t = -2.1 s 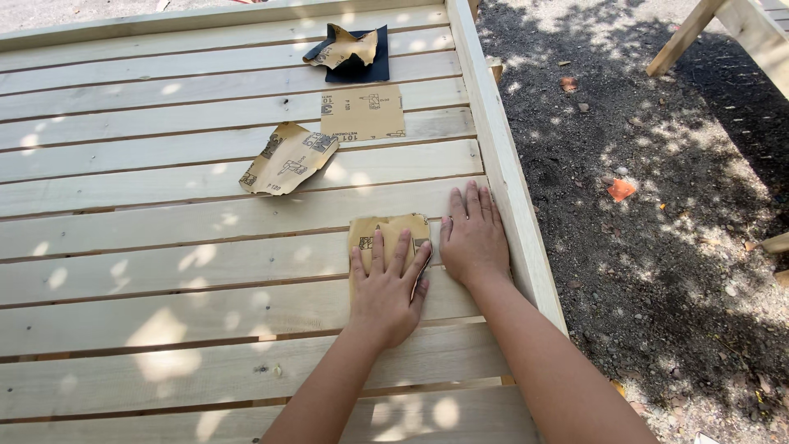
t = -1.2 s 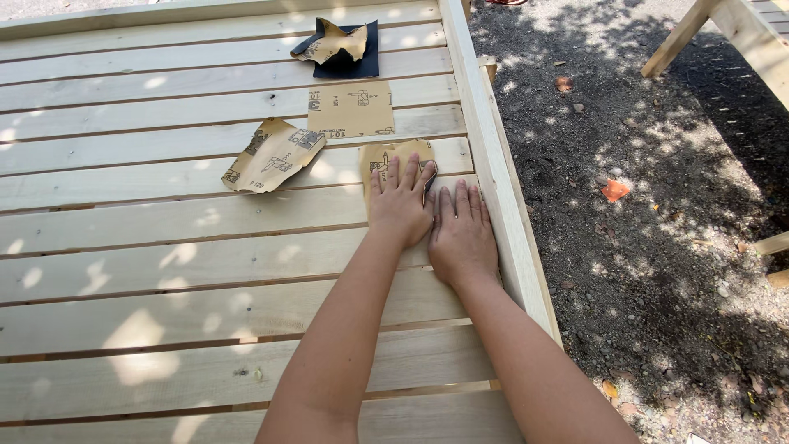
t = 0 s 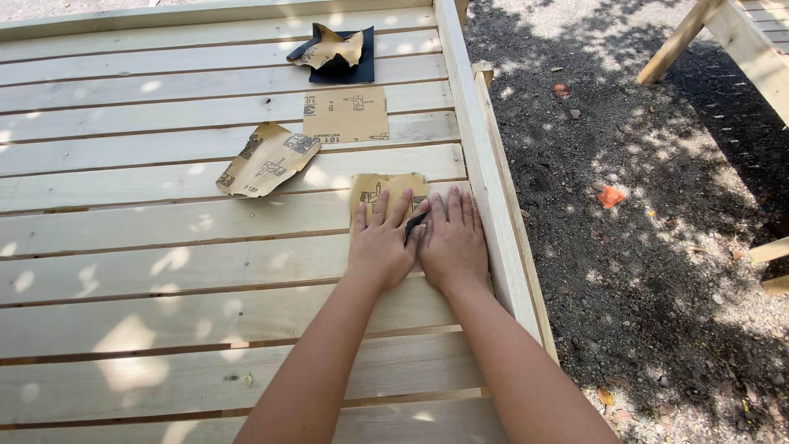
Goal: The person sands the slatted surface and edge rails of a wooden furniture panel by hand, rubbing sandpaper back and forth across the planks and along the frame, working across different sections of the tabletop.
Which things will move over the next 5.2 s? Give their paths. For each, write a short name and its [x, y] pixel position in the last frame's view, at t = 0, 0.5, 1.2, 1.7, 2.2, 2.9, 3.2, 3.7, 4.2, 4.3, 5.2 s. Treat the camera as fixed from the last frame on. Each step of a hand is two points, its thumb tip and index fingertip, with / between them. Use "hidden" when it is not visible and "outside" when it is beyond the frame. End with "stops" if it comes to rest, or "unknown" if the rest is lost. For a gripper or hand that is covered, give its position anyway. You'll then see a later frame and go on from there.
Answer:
folded tan sandpaper sheet: [388, 207] [375, 255] [362, 256] [345, 259] [331, 201] [296, 239] [286, 198] [288, 193] [296, 194] [296, 189] [304, 240]
left hand: [419, 230]/[425, 202] [407, 285]/[415, 251] [398, 281]/[399, 245] [377, 287]/[363, 247] [366, 216]/[354, 183] [349, 251]/[330, 213] [334, 196]/[311, 167] [335, 192]/[319, 165] [340, 204]/[331, 175] [343, 191]/[326, 163] [348, 261]/[331, 222]
right hand: [428, 222]/[439, 194] [430, 222]/[440, 192] [433, 223]/[442, 192] [440, 218]/[449, 189] [419, 221]/[439, 191] [376, 235]/[390, 200] [377, 235]/[391, 200] [375, 230]/[393, 194] stops

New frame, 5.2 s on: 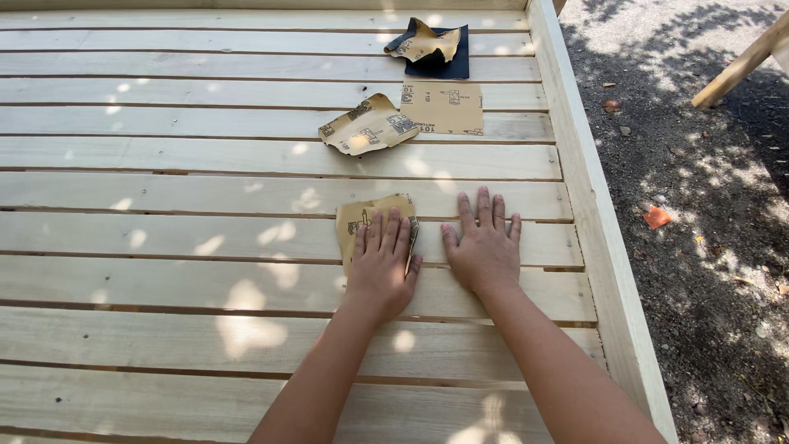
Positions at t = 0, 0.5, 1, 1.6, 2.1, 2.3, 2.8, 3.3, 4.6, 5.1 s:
folded tan sandpaper sheet: [376, 231] [377, 181] [367, 169] [364, 177] [384, 228] [391, 170] [390, 205] [373, 244] [382, 248] [377, 205]
left hand: [417, 256]/[403, 216] [419, 195]/[409, 164] [411, 173]/[401, 148] [407, 179]/[396, 150] [424, 253]/[414, 215] [431, 181]/[420, 153] [432, 226]/[428, 194] [412, 262]/[406, 224] [421, 275]/[422, 240] [415, 224]/[408, 189]

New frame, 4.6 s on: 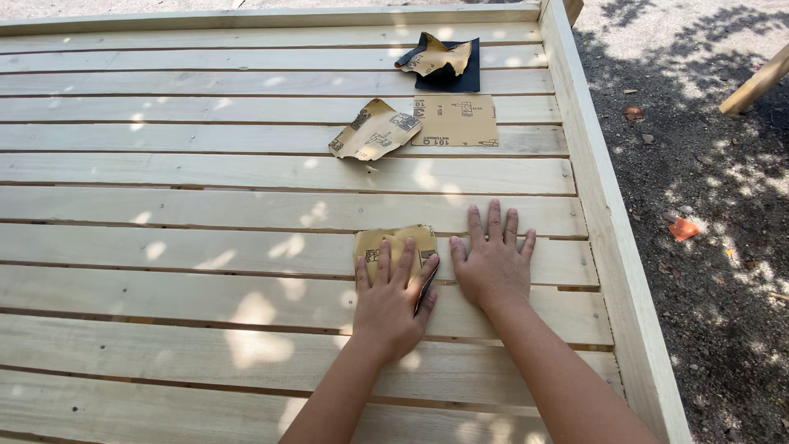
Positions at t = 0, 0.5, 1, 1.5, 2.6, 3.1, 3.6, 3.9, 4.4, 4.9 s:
folded tan sandpaper sheet: [394, 261] [389, 218] [391, 176] [391, 197] [413, 264] [433, 266] [434, 202] [430, 239] [426, 257] [421, 219]
left hand: [434, 289]/[435, 253] [428, 237]/[421, 201] [429, 191]/[424, 163] [431, 213]/[427, 184] [451, 287]/[449, 251] [472, 293]/[469, 253] [478, 215]/[463, 182] [468, 263]/[460, 228] [461, 279]/[452, 241] [457, 242]/[440, 206]
right hand: [454, 239]/[476, 204] [454, 237]/[476, 203] [456, 239]/[477, 205] [457, 241]/[478, 206] [511, 248]/[522, 204] [571, 241]/[591, 189] [569, 242]/[591, 186] [568, 244]/[589, 189] [566, 243]/[587, 187] [569, 231]/[583, 177]

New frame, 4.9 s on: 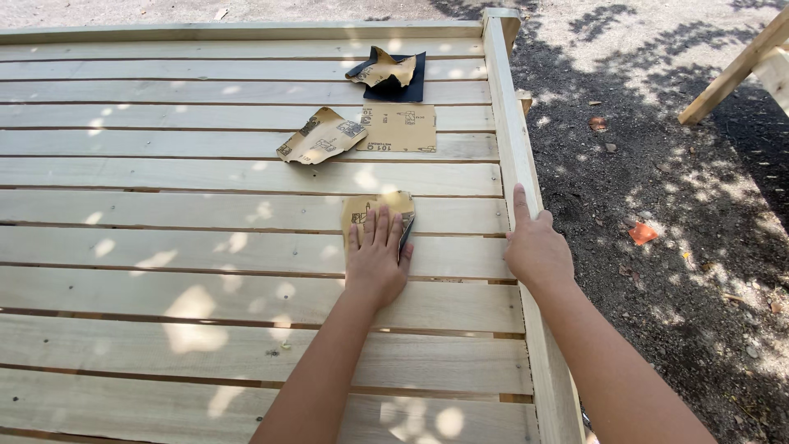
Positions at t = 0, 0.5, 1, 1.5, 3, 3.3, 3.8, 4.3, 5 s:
folded tan sandpaper sheet: [377, 223] [341, 190] [341, 181] [335, 210] [362, 193] [379, 236] [401, 263] [418, 212] [447, 242]
left hand: [410, 244]/[396, 210] [374, 204]/[363, 177] [373, 192]/[367, 166] [370, 230]/[361, 199] [394, 208]/[388, 180] [411, 255]/[405, 222] [436, 288]/[437, 252] [455, 233]/[451, 200] [482, 270]/[483, 237]
right hand: [511, 233]/[524, 184] [514, 235]/[527, 185] [518, 231]/[530, 183] [517, 227]/[529, 179] [513, 224]/[525, 178] [510, 225]/[523, 177] [507, 224]/[518, 176] [504, 219]/[515, 173] [501, 209]/[512, 171]

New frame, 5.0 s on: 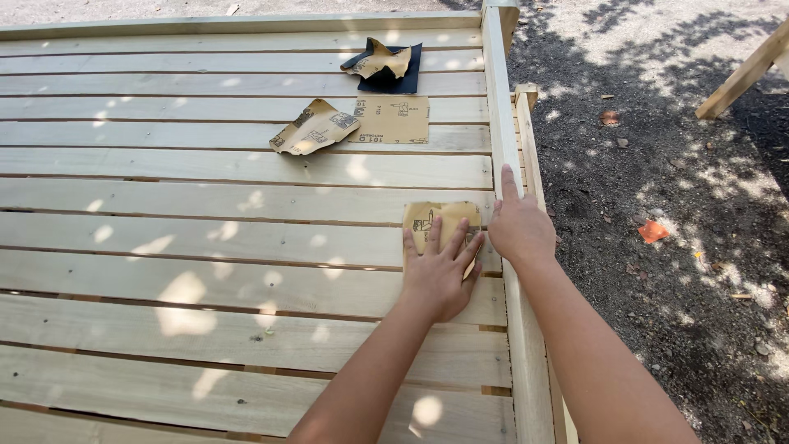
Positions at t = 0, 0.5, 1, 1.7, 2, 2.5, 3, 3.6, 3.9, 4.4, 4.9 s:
folded tan sandpaper sheet: [441, 237] [457, 195] [457, 202] [456, 204] [458, 270] [445, 269] [409, 203] [382, 188] [384, 282] [400, 201] [417, 220]
left hand: [476, 266]/[479, 232] [496, 224]/[495, 188] [494, 232]/[490, 192] [496, 221]/[492, 190] [495, 306]/[498, 264] [479, 305]/[482, 263] [448, 217]/[436, 185] [422, 198]/[410, 169] [418, 314]/[413, 271] [436, 217]/[432, 187] [451, 241]/[454, 212]
right hand: [498, 204]/[510, 166] [500, 201]/[516, 165] [498, 200]/[514, 163] [507, 208]/[515, 179] [512, 247]/[520, 215] [507, 235]/[519, 200] [508, 233]/[524, 191] [512, 234]/[530, 192] [510, 234]/[529, 192] [513, 233]/[531, 194] [511, 239]/[529, 200]

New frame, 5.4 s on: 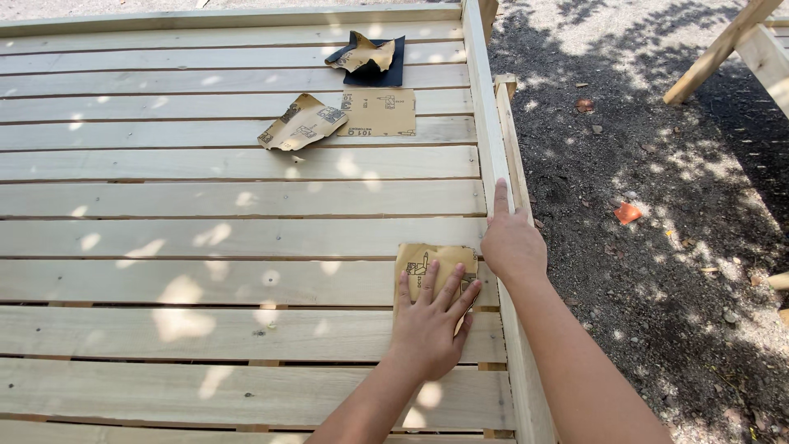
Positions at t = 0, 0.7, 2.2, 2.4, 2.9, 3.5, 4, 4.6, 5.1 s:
folded tan sandpaper sheet: [435, 280] [448, 262] [336, 220] [330, 181] [323, 295] [321, 328] [335, 300] [337, 287] [337, 234]
left hand: [469, 317]/[477, 278] [482, 294]/[486, 252] [371, 237]/[371, 208] [364, 192]/[362, 166] [355, 324]/[354, 286] [357, 359]/[350, 311] [370, 328]/[345, 285] [368, 309]/[348, 267] [368, 254]/[349, 219]
right hand: [490, 219]/[507, 178] [488, 221]/[507, 177] [499, 204]/[515, 167] [507, 201]/[522, 166] [413, 282]/[440, 247] [393, 292]/[419, 256] stops

